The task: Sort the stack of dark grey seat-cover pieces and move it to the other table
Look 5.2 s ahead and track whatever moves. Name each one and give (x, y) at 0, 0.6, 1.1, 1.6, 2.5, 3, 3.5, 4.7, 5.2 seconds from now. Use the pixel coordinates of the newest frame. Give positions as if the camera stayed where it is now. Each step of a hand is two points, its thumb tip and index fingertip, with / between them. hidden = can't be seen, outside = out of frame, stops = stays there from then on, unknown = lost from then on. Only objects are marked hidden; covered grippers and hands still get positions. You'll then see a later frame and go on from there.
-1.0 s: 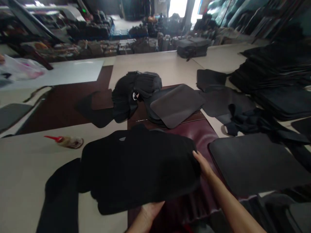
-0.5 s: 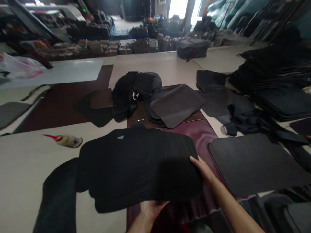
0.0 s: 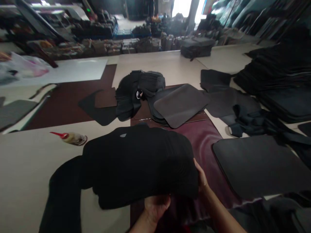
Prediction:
stack of dark grey seat-cover pieces: (140, 166) (147, 178) (152, 178) (132, 174) (118, 170) (141, 182) (148, 178) (152, 177) (152, 172)
left hand: (161, 185)/(160, 185) (152, 202)/(152, 202) (127, 206)/(126, 211) unknown
right hand: (191, 160)/(184, 160) (193, 179)/(194, 178) (183, 169)/(185, 161) (149, 147)/(157, 139) (142, 152)/(146, 147) (180, 170)/(187, 163) (189, 165)/(193, 161) unknown

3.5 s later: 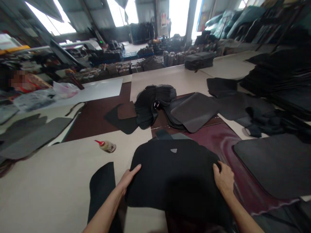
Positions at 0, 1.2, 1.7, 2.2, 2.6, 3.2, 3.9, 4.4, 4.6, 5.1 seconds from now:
stack of dark grey seat-cover pieces: (175, 180) (185, 174) (183, 171) (182, 178) (178, 177) (178, 176) (180, 179) (182, 188) (180, 193) (177, 188)

